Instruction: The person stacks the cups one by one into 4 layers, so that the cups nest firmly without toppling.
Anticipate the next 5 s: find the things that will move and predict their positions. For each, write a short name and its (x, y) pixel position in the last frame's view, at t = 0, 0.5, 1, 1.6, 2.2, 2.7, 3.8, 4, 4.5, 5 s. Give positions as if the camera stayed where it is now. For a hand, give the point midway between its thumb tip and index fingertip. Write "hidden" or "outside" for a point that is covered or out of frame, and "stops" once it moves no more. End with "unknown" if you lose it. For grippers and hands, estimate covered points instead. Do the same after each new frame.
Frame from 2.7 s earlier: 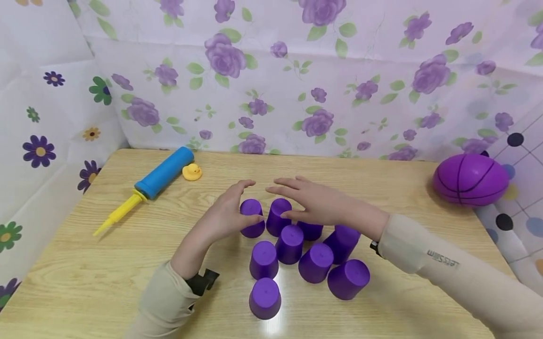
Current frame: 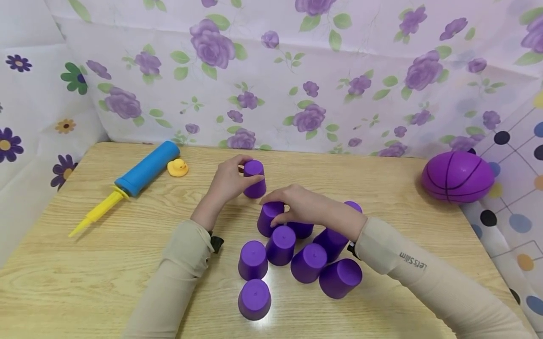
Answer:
purple plastic cup: (271, 218) (270, 219) (270, 204) (299, 172) (297, 165) (295, 170) (278, 178) stops
left hand: (255, 169) (247, 170) (247, 175) (296, 192) (307, 214) (306, 215) (303, 218) stops
right hand: (263, 213) (261, 213) (266, 195) (295, 162) (298, 158) (294, 163) (276, 173) (275, 173) (283, 172) (314, 178)

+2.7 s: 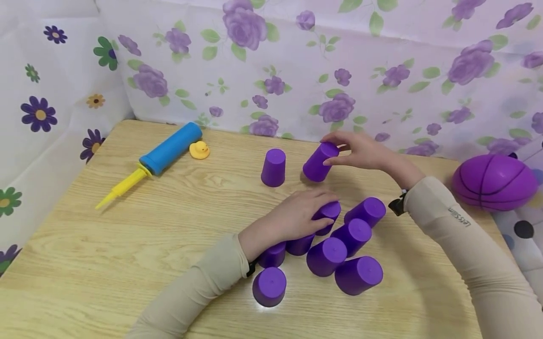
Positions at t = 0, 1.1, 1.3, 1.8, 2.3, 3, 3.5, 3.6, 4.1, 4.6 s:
purple plastic cup: (320, 162) (302, 169) stops
purple plastic cup: (326, 218) (326, 218) (326, 218) (324, 217) (325, 218) (333, 203) (334, 178) (334, 175) (339, 164) (333, 168)
left hand: (330, 209) (326, 211) (325, 211) (326, 210) (324, 208) (328, 195) (327, 171) (325, 168) (336, 156) (334, 160)
right hand: (319, 155) (299, 164) (298, 164) (307, 164) (339, 171) (358, 189) (365, 202) (366, 206) (359, 213) (360, 213)

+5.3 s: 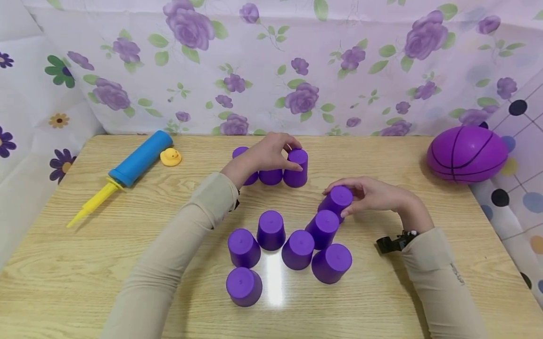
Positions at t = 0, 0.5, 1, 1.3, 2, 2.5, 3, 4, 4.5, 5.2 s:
purple plastic cup: (337, 202) (337, 202) (336, 201) (338, 201) (337, 188) (333, 172) (328, 167) (320, 169) stops
purple plastic cup: (271, 231) (271, 231) (271, 231) (271, 231) (271, 231) (271, 231) (271, 231) (270, 230) (269, 227) (246, 174)
left hand: (298, 160) (296, 157) (294, 170) (288, 203) (282, 222) (280, 230) (274, 228) (272, 229) (274, 223) (247, 172)
right hand: (330, 203) (330, 203) (329, 202) (332, 201) (332, 183) (327, 165) (320, 160) (316, 158) (336, 155) (316, 202)

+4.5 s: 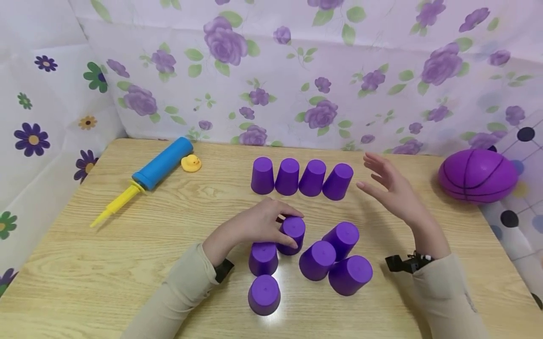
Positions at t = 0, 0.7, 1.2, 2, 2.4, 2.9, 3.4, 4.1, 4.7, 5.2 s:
purple plastic cup: (291, 234) (275, 181) (265, 163) (278, 152) stops
purple plastic cup: (342, 240) (342, 240) (342, 240) (342, 240) (342, 240) (342, 240) (342, 241) (339, 224) (344, 184) (339, 159)
left hand: (297, 230) (276, 180) (261, 155) (274, 139) (278, 140) (279, 140) (278, 143) (251, 168) (291, 250) (277, 250)
right hand: (357, 168) (339, 212) (335, 226) (336, 237) (337, 238) (337, 238) (337, 238) (338, 220) (344, 178) (335, 154)

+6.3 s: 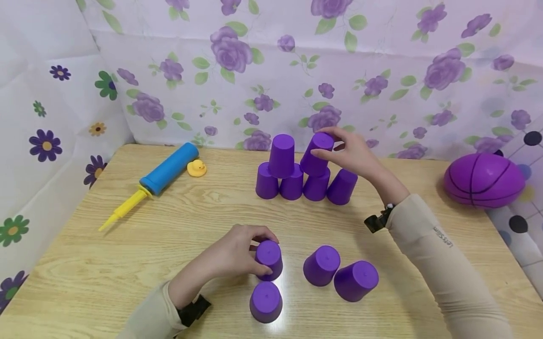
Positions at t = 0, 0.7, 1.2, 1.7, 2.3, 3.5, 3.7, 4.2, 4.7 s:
purple plastic cup: (269, 260) (269, 260) (269, 260) (269, 259) (267, 246) (263, 216) (270, 211) (320, 175) (348, 143)
left hand: (271, 257) (270, 257) (270, 256) (270, 256) (267, 242) (257, 210) (261, 204) (314, 167) (346, 134)
right hand: (311, 143) (302, 147) (307, 146) (338, 156) (332, 202) (312, 264) (314, 262) stops

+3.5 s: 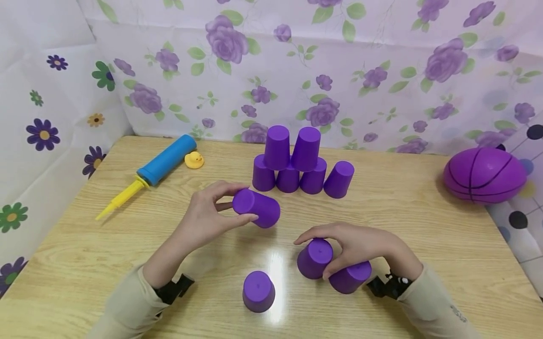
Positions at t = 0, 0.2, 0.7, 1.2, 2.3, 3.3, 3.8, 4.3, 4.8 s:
purple plastic cup: (256, 208) (263, 204) (313, 167) (343, 135) (340, 150) (337, 152) stops
purple plastic cup: (315, 258) (315, 258) (315, 258) (315, 258) (315, 258) (315, 258) (315, 258) (310, 249) (314, 233)
left hand: (250, 202) (255, 196) (307, 159) (341, 126) (345, 142) (341, 143) (333, 133) (315, 178) (273, 267)
right hand: (305, 257) (307, 255) (306, 252) (307, 252) (308, 252) (308, 253) (308, 253) (303, 248) (311, 233)

